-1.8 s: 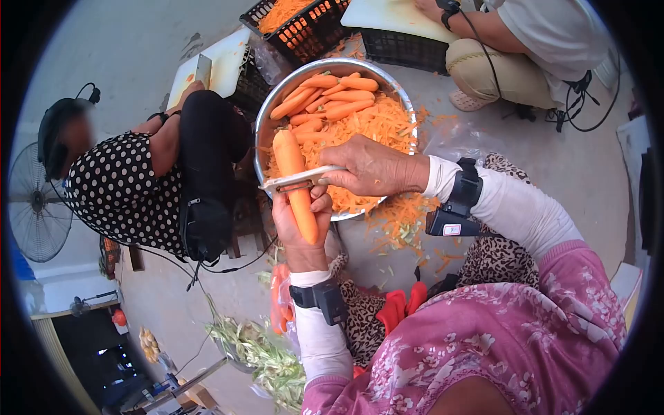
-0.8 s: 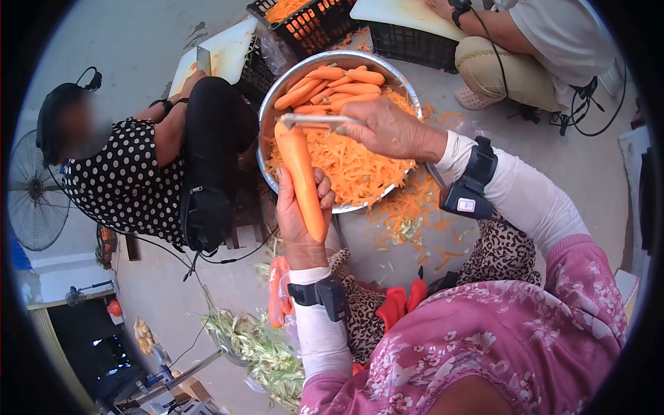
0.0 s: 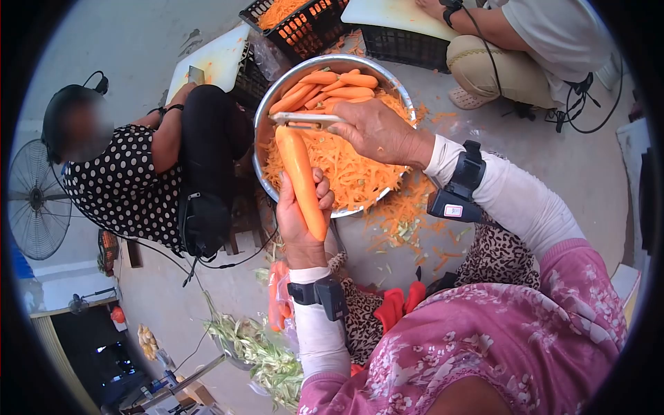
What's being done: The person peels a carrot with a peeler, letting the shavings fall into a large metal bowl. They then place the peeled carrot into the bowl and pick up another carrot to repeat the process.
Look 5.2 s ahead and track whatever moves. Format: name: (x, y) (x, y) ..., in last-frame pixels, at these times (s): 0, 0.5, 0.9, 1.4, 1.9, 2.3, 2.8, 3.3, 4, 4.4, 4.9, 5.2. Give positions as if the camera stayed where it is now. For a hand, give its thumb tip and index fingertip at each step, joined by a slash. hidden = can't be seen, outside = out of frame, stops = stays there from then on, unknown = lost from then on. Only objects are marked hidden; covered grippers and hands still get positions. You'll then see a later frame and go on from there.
large orange carrot: (301, 179) (304, 173) (295, 181) (299, 175) (290, 184) (292, 186) (295, 185) (289, 188) (296, 184) (298, 189) (294, 184) (292, 182)
metal vegetable peeler: (305, 120) (319, 111) (296, 145) (312, 99) (287, 141) (308, 103) (297, 118) (306, 111) (314, 98) (296, 179) (312, 106) (289, 151)
left hand: (275, 172)/(307, 166) (282, 171)/(314, 163) (271, 174)/(303, 167) (276, 168)/(309, 163) (265, 177)/(297, 172) (275, 185)/(298, 169) (296, 186)/(299, 164) (278, 187)/(296, 174) (286, 184)/(303, 173) (316, 190)/(307, 170) (307, 187)/(302, 167) (297, 187)/(301, 166)
right hand: (336, 126)/(347, 124) (343, 119)/(352, 116) (328, 149)/(337, 140) (330, 111)/(337, 118) (318, 147)/(326, 137) (333, 109)/(347, 108) (324, 127)/(334, 121) (329, 123)/(334, 129) (335, 106)/(344, 108) (326, 180)/(336, 169) (336, 113)/(347, 114) (322, 155)/(331, 148)

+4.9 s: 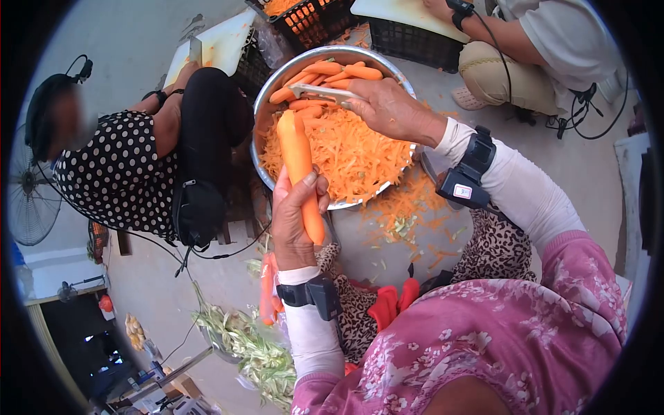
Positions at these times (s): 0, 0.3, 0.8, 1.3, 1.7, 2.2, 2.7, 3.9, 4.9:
metal vegetable peeler: (323, 93) (297, 139) (300, 124) (324, 101) (300, 155) (313, 113) (330, 103) (305, 118) (318, 99)
left hand: (315, 178)/(308, 157) (304, 178)/(307, 156) (305, 173)/(310, 155) (312, 185)/(314, 160) (316, 177)/(307, 155) (324, 178)/(317, 157) (324, 187)/(319, 162) (321, 182)/(318, 166) (312, 178)/(311, 159)
right hand: (348, 103)/(358, 105) (333, 146)/(342, 139) (335, 131)/(344, 126) (347, 110)/(355, 109) (334, 159)/(343, 149) (337, 122)/(350, 117) (348, 109)/(361, 106) (337, 130)/(344, 124) (345, 111)/(354, 112)

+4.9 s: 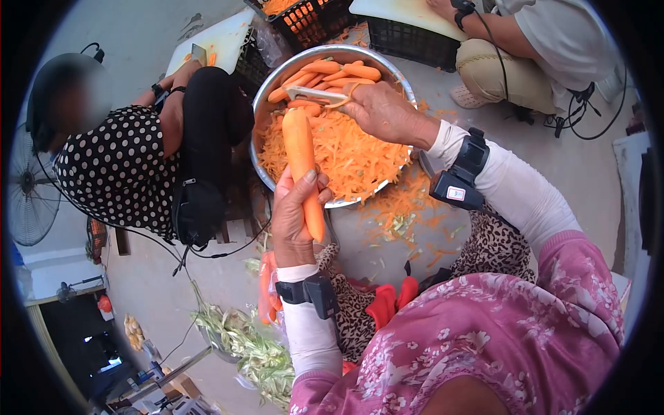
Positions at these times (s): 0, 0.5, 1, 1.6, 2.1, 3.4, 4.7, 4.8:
metal vegetable peeler: (317, 95) (325, 91) (298, 144) (301, 150) (302, 147) (301, 154) (295, 155) (295, 128)
left hand: (311, 174)/(310, 155) (306, 177)/(315, 157) (305, 173)/(304, 155) (318, 174)/(307, 157) (304, 172)/(303, 155) (300, 175)/(303, 155) (296, 177)/(302, 160) (303, 183)/(306, 162)
right hand: (344, 108)/(353, 109) (347, 101)/(358, 103) (334, 152)/(340, 146) (334, 151)/(340, 145) (335, 153)/(343, 148) (332, 155)/(337, 148) (330, 157)/(335, 151) (329, 135)/(331, 128)

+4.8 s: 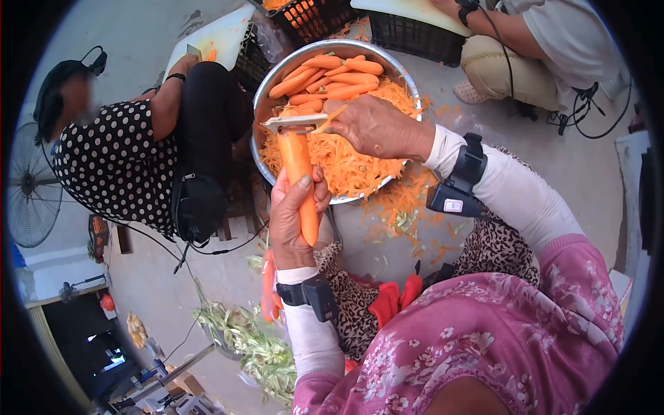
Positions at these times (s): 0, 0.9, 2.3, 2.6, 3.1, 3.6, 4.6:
metal vegetable peeler: (297, 122) (298, 150) (323, 100) (307, 114) (307, 95) (303, 118) (299, 128)
left hand: (306, 178)/(308, 157) (312, 173)/(311, 155) (331, 179)/(317, 154) (320, 175)/(312, 155) (303, 173)/(308, 149) (304, 168)/(310, 161) (308, 174)/(310, 159)
right hand: (332, 129)/(334, 122) (332, 153)/(339, 142) (352, 107)/(360, 105) (340, 122)/(350, 119) (335, 111)/(347, 105) (333, 127)/(342, 126) (333, 135)/(340, 126)

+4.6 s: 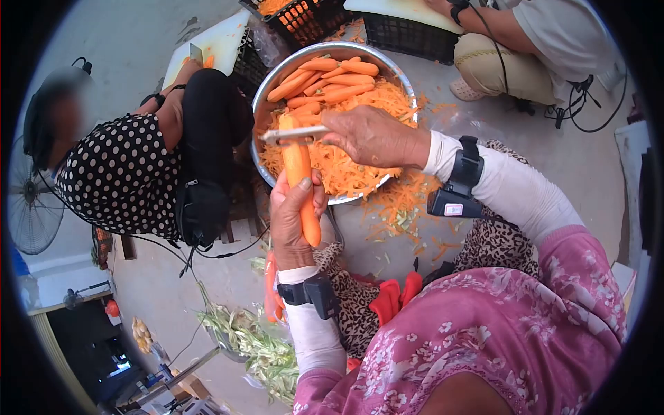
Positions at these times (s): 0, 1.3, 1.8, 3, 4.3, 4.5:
metal vegetable peeler: (296, 134) (299, 145) (297, 147) (303, 103) (301, 123) (301, 160)
right hand: (328, 139)/(335, 131) (334, 154)/(343, 145) (336, 154)/(342, 144) (333, 113)/(344, 109) (336, 132)/(346, 123) (335, 166)/(342, 155)

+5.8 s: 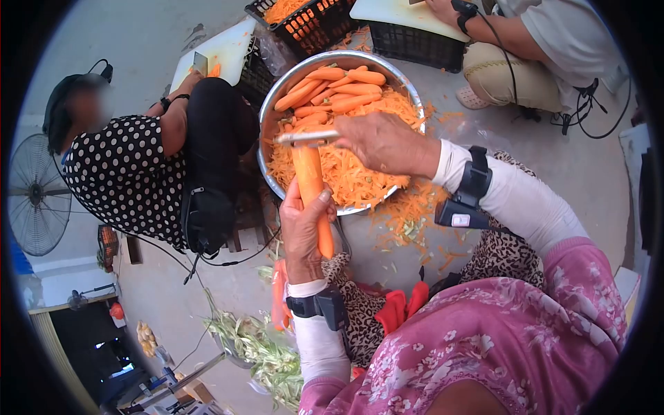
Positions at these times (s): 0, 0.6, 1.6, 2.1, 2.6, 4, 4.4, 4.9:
metal vegetable peeler: (308, 138) (305, 153) (313, 129) (322, 107) (330, 99) (319, 123) (319, 123) (309, 139)
left hand: (328, 192)/(320, 177) (325, 194)/(318, 180) (328, 186)/(311, 166) (327, 191)/(316, 170) (324, 193)/(315, 169) (326, 192)/(323, 174) (321, 194)/(321, 175) (309, 187)/(312, 171)
right hand: (342, 145)/(352, 136) (337, 159)/(345, 149) (344, 139)/(356, 132) (350, 119)/(360, 115) (355, 114)/(365, 110) (346, 133)/(358, 127) (336, 133)/(328, 131) (336, 142)/(343, 139)

